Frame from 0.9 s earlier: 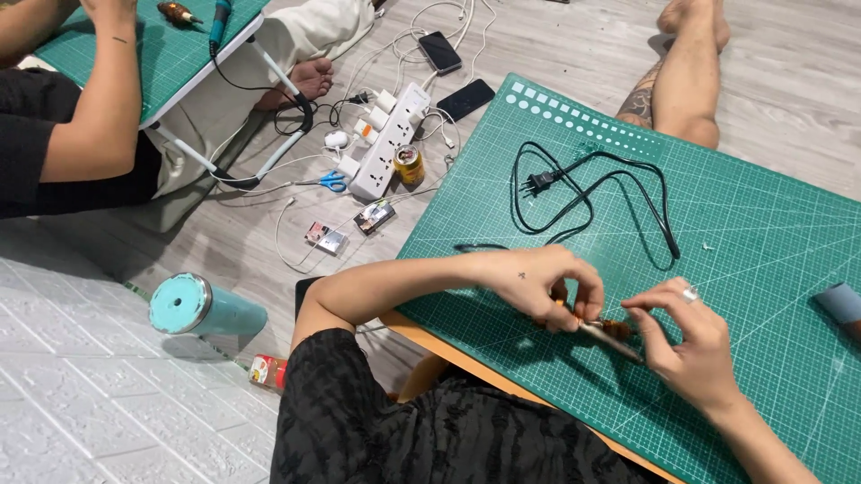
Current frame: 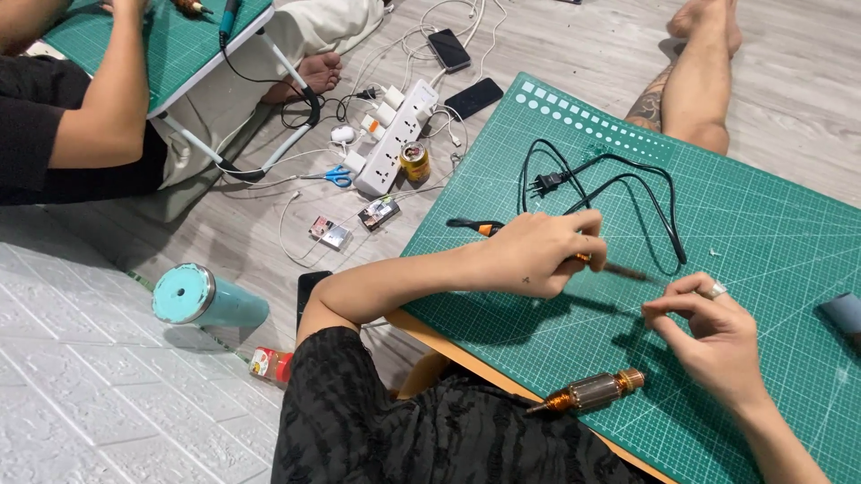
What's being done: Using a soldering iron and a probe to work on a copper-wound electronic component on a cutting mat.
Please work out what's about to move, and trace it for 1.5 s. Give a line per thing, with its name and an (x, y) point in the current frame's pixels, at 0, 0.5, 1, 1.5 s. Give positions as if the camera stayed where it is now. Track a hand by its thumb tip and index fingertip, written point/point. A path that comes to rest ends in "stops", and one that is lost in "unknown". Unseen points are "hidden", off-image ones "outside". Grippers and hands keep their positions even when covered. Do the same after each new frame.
soldering iron with orange and black handle: (581, 257) (606, 226) (597, 232) (602, 278)
copper-wound motor armature: (592, 393) (588, 374) (568, 347) hidden
left hand: (573, 261)/(587, 268) (610, 242)/(618, 234) (604, 247)/(611, 231) (598, 287)/(612, 273)
right hand: (652, 319)/(647, 312) (618, 335)/(610, 305) (577, 360)/(562, 327) (618, 311)/(615, 282)

